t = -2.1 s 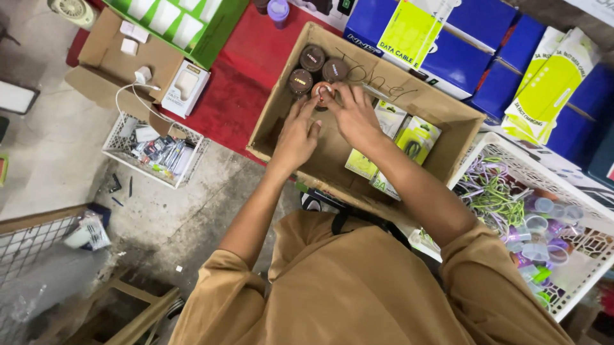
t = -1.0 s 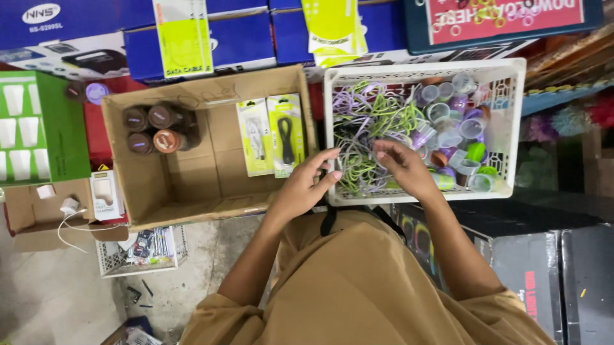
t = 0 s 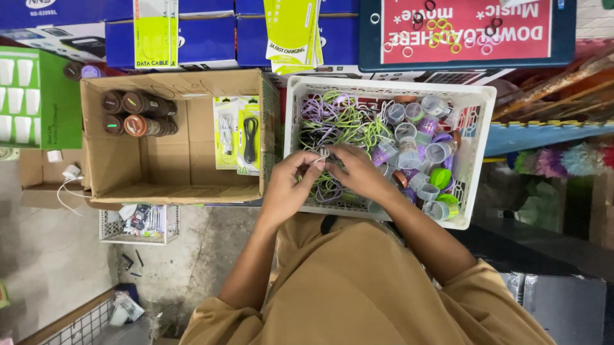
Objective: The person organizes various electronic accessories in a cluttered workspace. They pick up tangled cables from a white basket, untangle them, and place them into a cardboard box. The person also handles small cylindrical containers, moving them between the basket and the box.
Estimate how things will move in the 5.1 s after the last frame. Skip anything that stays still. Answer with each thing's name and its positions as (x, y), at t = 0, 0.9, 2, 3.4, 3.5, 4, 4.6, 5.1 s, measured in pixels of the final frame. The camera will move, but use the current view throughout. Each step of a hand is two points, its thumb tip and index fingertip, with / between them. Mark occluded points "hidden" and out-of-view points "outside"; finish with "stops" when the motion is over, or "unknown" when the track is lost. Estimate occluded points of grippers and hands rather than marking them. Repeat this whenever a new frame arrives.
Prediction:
white braided cable: (322, 156) (330, 147) (472, 101) (421, 136) (431, 133) (437, 111) (284, 137) (204, 152)
left hand: (320, 166)/(321, 162) (321, 158)/(326, 151) (316, 140)/(323, 138) (343, 165)/(340, 166) (338, 165)/(335, 166) (314, 141)/(317, 137) (182, 131)/(189, 130) (19, 153)/(24, 152)
right hand: (329, 167)/(326, 147) (330, 160)/(331, 159) (493, 126)/(482, 131) (437, 160)/(417, 168) (451, 162)/(428, 172) (469, 141)/(452, 141) (382, 161)/(379, 152) (363, 150)/(359, 145)

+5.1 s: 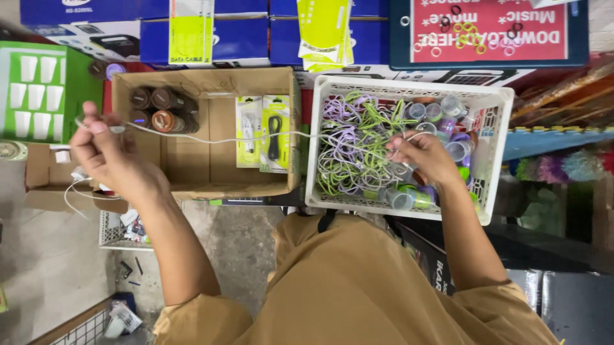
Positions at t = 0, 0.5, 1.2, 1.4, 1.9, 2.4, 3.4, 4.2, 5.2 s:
white braided cable: (254, 138) (216, 141) (209, 160) (201, 147) (210, 142) (219, 159) (229, 157) (218, 143) (229, 162)
left hand: (93, 125)/(95, 125) (141, 129)/(135, 134) (200, 147)/(190, 131) (202, 154)/(188, 127) (197, 153)/(195, 145) (193, 154)/(197, 141) (187, 153)/(193, 141) (210, 169)/(214, 160) (222, 178)/(223, 166)
right hand: (398, 146)/(393, 141) (291, 135)/(287, 132) (220, 157)/(205, 142) (219, 158)/(199, 141) (211, 153)/(199, 145) (224, 159)/(212, 140) (262, 122)/(259, 118) (242, 131)/(233, 113) (246, 132)/(237, 142)

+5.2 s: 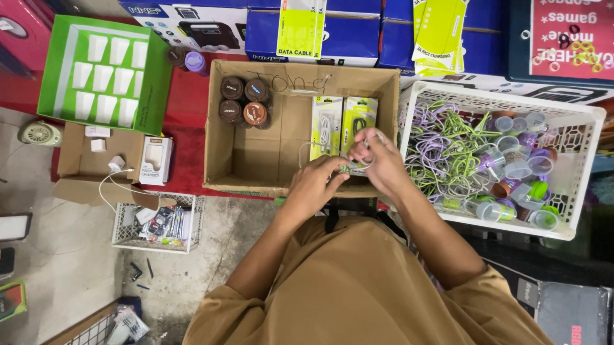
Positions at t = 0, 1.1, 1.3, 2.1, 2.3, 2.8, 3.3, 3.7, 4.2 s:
white braided cable: (351, 159) (346, 148) (343, 159) (375, 150) (379, 151) (349, 144) (326, 148) (323, 152) (336, 142)
left hand: (348, 175)/(346, 163) (334, 157)/(324, 156) (350, 168)/(345, 164) (337, 175)/(342, 169) (323, 173)/(320, 167) (280, 154)/(281, 148) (309, 163)/(308, 154) (324, 176)/(324, 167) (318, 178)/(327, 165)
right hand: (371, 130)/(357, 139) (349, 139)/(348, 139) (348, 140)/(340, 154) (388, 123)/(374, 137) (392, 130)/(376, 147) (369, 117)/(358, 126) (330, 130)/(321, 150) (317, 138)/(316, 143) (328, 119)/(328, 131)

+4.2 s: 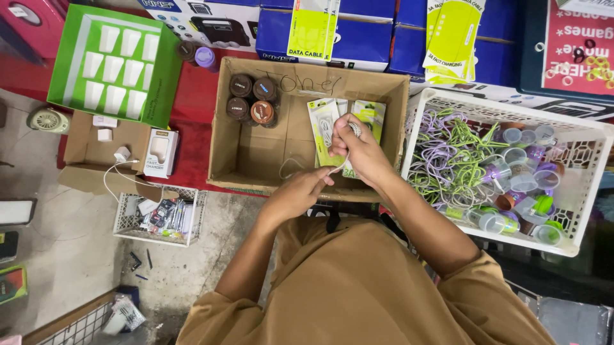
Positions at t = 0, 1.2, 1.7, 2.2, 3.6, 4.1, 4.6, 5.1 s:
white braided cable: (345, 146) (341, 162) (350, 163) (367, 155) (362, 158) (368, 149) (355, 151) (352, 164)
left hand: (325, 181)/(335, 168) (328, 165)/(334, 147) (329, 153)/(328, 133) (339, 177)/(346, 173) (348, 170)/(335, 134) (339, 166)/(340, 161) (331, 160)/(343, 135) (358, 177)/(355, 145)
right hand: (339, 122)/(338, 134) (326, 167)/(333, 150) (356, 143)/(349, 153) (376, 138)/(369, 151) (372, 134)/(360, 147) (377, 123)/(369, 130) (354, 138)/(351, 141) (363, 140)/(340, 147)

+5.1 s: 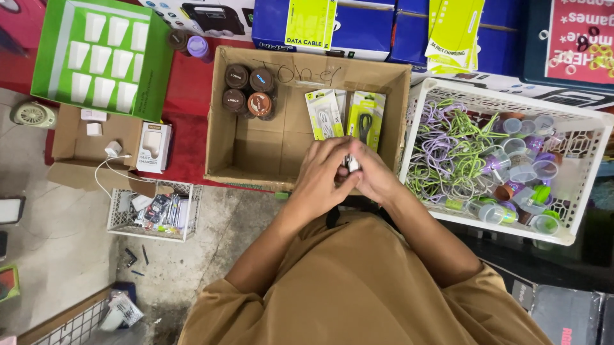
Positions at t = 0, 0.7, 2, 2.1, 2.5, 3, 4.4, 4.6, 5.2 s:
white braided cable: (351, 163) (371, 161) (367, 160) (366, 161) (365, 163) (367, 163) (370, 161) (379, 152) (411, 158)
yellow-green package with white cable: (325, 121) (325, 121) (339, 122) stops
left hand: (358, 176)/(354, 143) (345, 134)/(324, 109) (346, 128)/(330, 97) (346, 129)/(327, 96) (346, 128)/(327, 98) (349, 132)/(326, 93) (343, 125)/(329, 94) (359, 131)/(355, 113) (410, 173)/(415, 142)
right hand: (362, 138)/(338, 145) (365, 145)/(362, 155) (364, 145)/(356, 148) (364, 145)/(357, 148) (364, 147)/(356, 148) (368, 145)/(359, 147) (373, 143)/(365, 146) (384, 135)/(379, 136) (420, 141)/(396, 131)

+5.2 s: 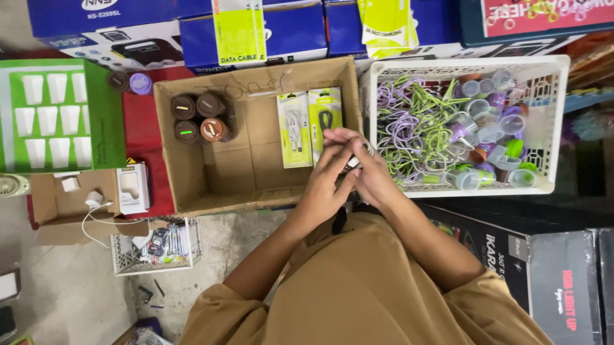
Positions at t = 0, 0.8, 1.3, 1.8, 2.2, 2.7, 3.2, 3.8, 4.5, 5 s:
white braided cable: (356, 158) (447, 155) (488, 150) (513, 148) (501, 148) (507, 133) (532, 106) (535, 117) (518, 116) (472, 143)
small white rubber band: (509, 24) (509, 24) (509, 24) (509, 24) (509, 24) (509, 24) (509, 24) (512, 22) (533, 85) (458, 121)
left hand: (358, 173)/(355, 141) (471, 159)/(469, 135) (509, 161)/(501, 137) (509, 158)/(512, 134) (489, 149)/(486, 136) (486, 135)/(487, 121) (534, 80)/(538, 64) (515, 26)/(517, 19) (556, 92)/(545, 83) (476, 138)/(466, 122)
right hand: (359, 139)/(336, 133) (440, 156)/(486, 97) (480, 162)/(511, 93) (504, 165)/(499, 128) (497, 163)/(502, 125) (497, 152)/(504, 125) (541, 107)/(527, 91) (556, 107)/(519, 100) (537, 108)/(510, 105) (476, 140)/(446, 136)

